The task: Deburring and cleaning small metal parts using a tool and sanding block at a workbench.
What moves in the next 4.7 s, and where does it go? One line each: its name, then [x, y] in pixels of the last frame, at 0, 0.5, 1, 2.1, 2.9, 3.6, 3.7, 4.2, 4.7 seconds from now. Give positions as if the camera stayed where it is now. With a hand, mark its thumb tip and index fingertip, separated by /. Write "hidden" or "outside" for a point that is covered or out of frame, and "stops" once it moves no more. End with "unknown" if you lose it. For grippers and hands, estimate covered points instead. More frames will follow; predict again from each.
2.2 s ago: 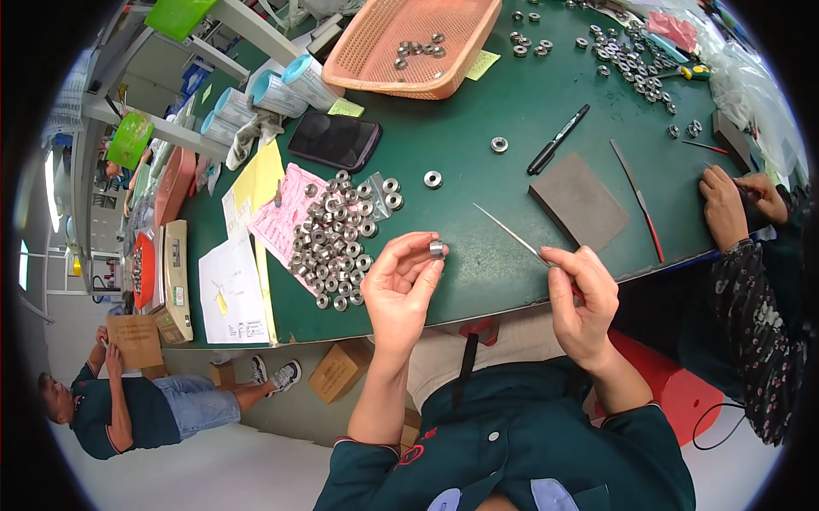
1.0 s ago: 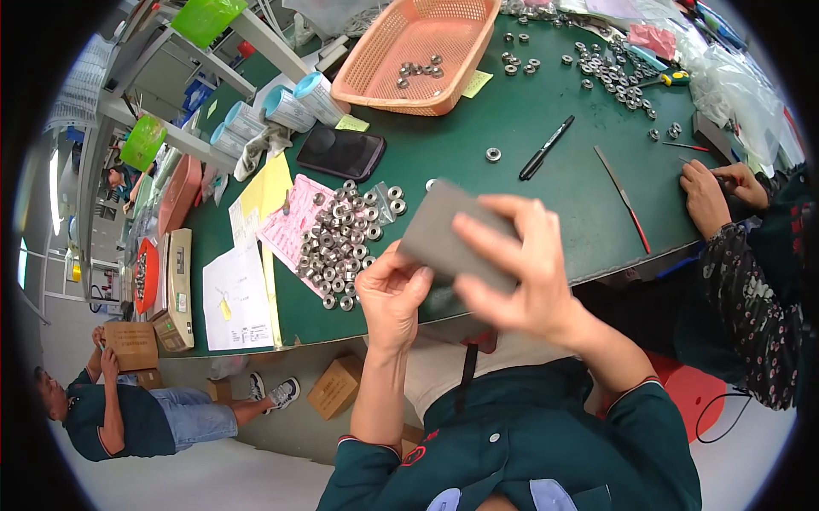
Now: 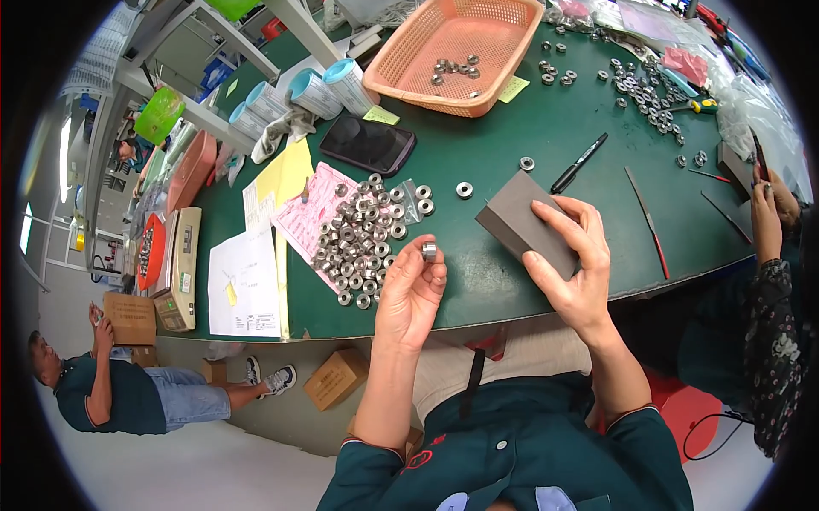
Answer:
gray sanding block: [531, 226] [476, 285] [529, 222] [612, 247] [606, 235] [611, 240] [607, 241] [598, 237] [596, 238]
small steel ring: [429, 252] [428, 263] [427, 276] hidden hidden hidden hidden hidden hidden
left hand: [409, 255]/[422, 239] [414, 258]/[430, 248] [409, 276]/[432, 256] [417, 70]/[418, 64] [409, 190]/[431, 150] [536, 121]/[555, 100] [547, 89]/[561, 79] [543, 86]/[543, 76] [563, 88]/[552, 76]
right hand: [526, 261]/[537, 210] [489, 315]/[487, 256] [534, 258]/[536, 205] [595, 282]/[615, 236] [595, 269]/[610, 224] [594, 274]/[613, 234] [590, 277]/[609, 234] [584, 278]/[599, 235] [583, 279]/[597, 234]

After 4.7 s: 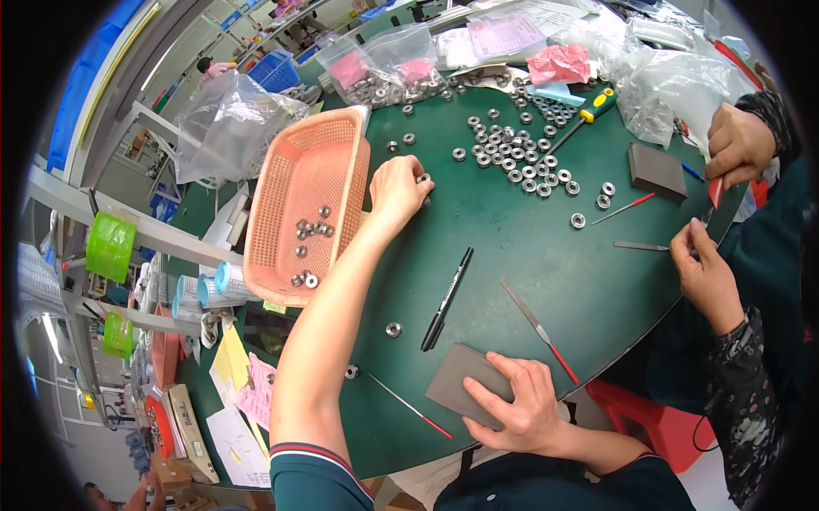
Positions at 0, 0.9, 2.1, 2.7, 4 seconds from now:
gray sanding block: [471, 386] [471, 382] [452, 386] [455, 388] [401, 406]
small steel ring: [425, 179] [368, 378] [347, 442] [354, 426] [373, 428]
left hand: [425, 188]/[411, 178] [372, 372]/[370, 343] [344, 438]/[345, 415] [350, 425]/[353, 408] [368, 430]/[366, 413]
right hand: [476, 417]/[470, 384] [473, 411]/[475, 374] [454, 407]/[455, 371] [458, 411]/[460, 373] [410, 428]/[402, 391]

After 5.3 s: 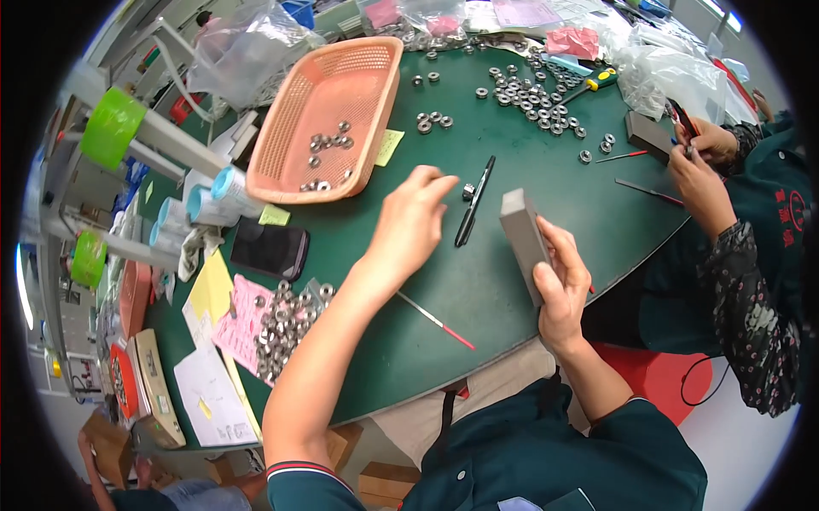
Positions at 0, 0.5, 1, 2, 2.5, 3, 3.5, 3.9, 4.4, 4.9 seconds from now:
gray sanding block: [527, 247] [517, 248] [503, 262] [497, 253] [497, 254] [447, 250] [351, 250] [260, 268] [261, 223] [319, 218]
small steel ring: [467, 195] [473, 178] [437, 183] [315, 315] [307, 310] [253, 291] [237, 303] [241, 338] [202, 350] [229, 306]
left hand: [436, 206]/[450, 181] [471, 188]/[473, 160] [431, 186]/[436, 172] [290, 307]/[328, 292] [287, 303]/[321, 292] [232, 296]/[259, 290] [219, 306]/[252, 294] [219, 313]/[255, 300] [190, 339]/[226, 319] [214, 301]/[243, 300]
right hand: [532, 271]/[537, 224] [507, 284]/[524, 233] [494, 298]/[509, 247] [488, 282]/[504, 239] [488, 284]/[504, 241] [440, 288]/[460, 224] [348, 298]/[366, 216] [275, 342]/[254, 227] [263, 292]/[262, 185] [312, 265]/[336, 185]

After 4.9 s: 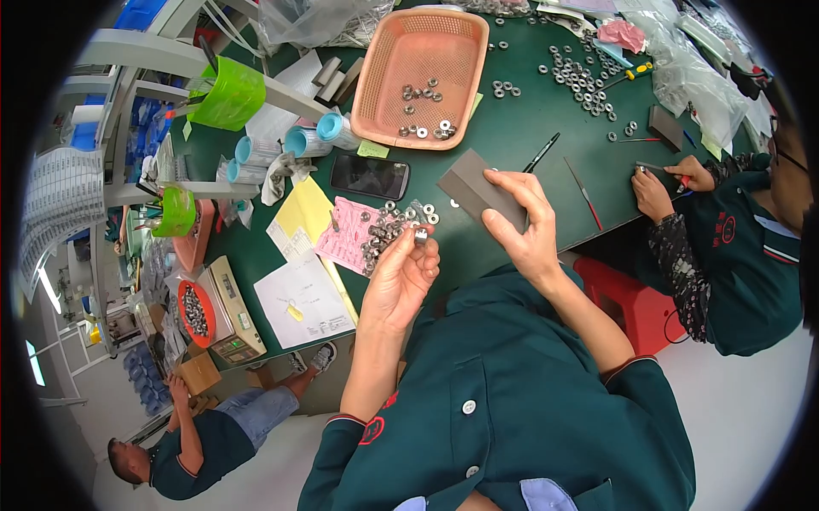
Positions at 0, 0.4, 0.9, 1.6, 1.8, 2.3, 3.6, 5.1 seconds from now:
gray sanding block: [484, 194] [457, 213] [439, 244] [479, 193] [479, 193] [469, 190] [434, 240] [438, 236]
right hand: [483, 218]/[490, 177] [458, 254]/[459, 196] [448, 285]/[435, 229] [482, 213]/[484, 175] [482, 214]/[484, 176] [471, 219]/[473, 170] [443, 278]/[430, 227] [449, 276]/[438, 223]

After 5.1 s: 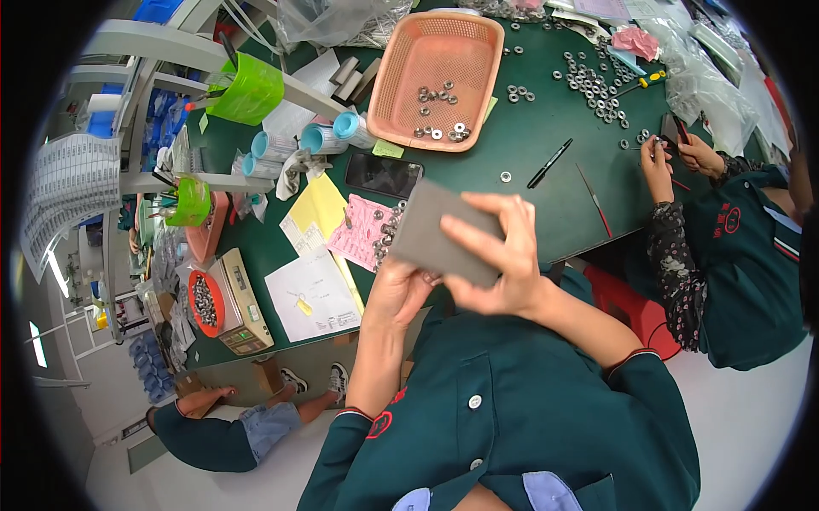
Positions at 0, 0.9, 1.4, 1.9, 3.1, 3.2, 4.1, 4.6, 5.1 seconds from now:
gray sanding block: [448, 234] [473, 196] [456, 221] [461, 211] [449, 213] [449, 213] [455, 216] [460, 210] [457, 209]
small steel ring: hidden [418, 236] [429, 268] [408, 242] [417, 235] [417, 235] [423, 238] [433, 236] [425, 233]
left hand: [411, 243]/[426, 221] [401, 236]/[420, 231] [412, 263]/[429, 261] [385, 241]/[403, 233] [405, 238]/[412, 225] [407, 242]/[412, 227] [417, 242]/[414, 228] [427, 240]/[421, 228] [425, 240]/[420, 225]
right hand: [457, 273]/[448, 221] [471, 223]/[477, 181] [462, 257]/[457, 202] [461, 246]/[462, 195] [447, 247]/[448, 197] [448, 246]/[450, 197] [451, 252]/[451, 206] [451, 243]/[456, 197] [453, 247]/[456, 196]

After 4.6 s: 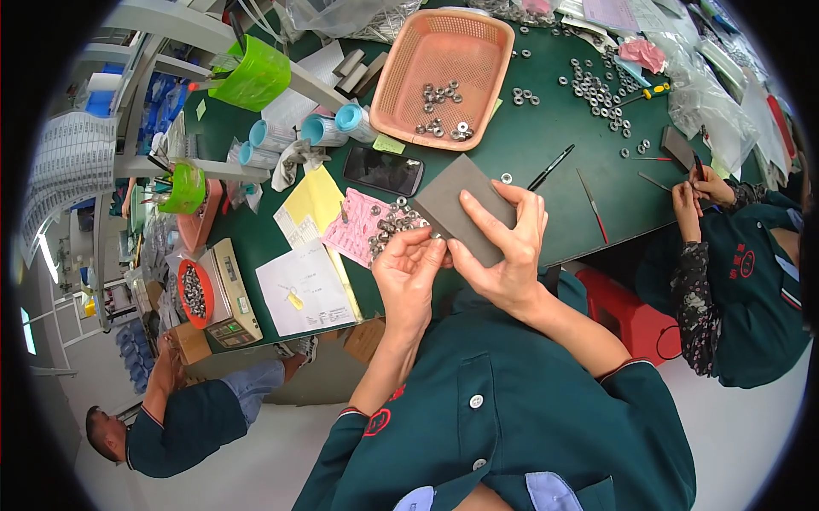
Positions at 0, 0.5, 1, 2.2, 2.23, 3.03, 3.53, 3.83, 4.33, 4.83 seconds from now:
gray sanding block: [466, 211] [463, 210] [474, 221] [481, 196] [481, 198] [475, 202] [483, 202] [487, 216] [484, 211] [504, 200]
small steel ring: [436, 236] [428, 233] [420, 229] [447, 238] [447, 239] [452, 234] [450, 237] [435, 235] [440, 229] [445, 224]
left hand: [430, 240]/[424, 227] [428, 240]/[424, 224] [421, 237]/[414, 223] [446, 246]/[443, 228] [445, 246]/[442, 228] [453, 247]/[442, 226] [433, 238]/[447, 227] [414, 233]/[431, 222] [427, 232]/[430, 217] [432, 229]/[446, 219]
right hand: [455, 244]/[463, 197] [457, 248]/[464, 196] [465, 259]/[473, 208] [475, 222]/[484, 178] [474, 224]/[484, 180] [469, 237]/[486, 184] [481, 237]/[493, 183] [485, 254]/[489, 198] [479, 249]/[486, 196] [497, 237]/[508, 183]

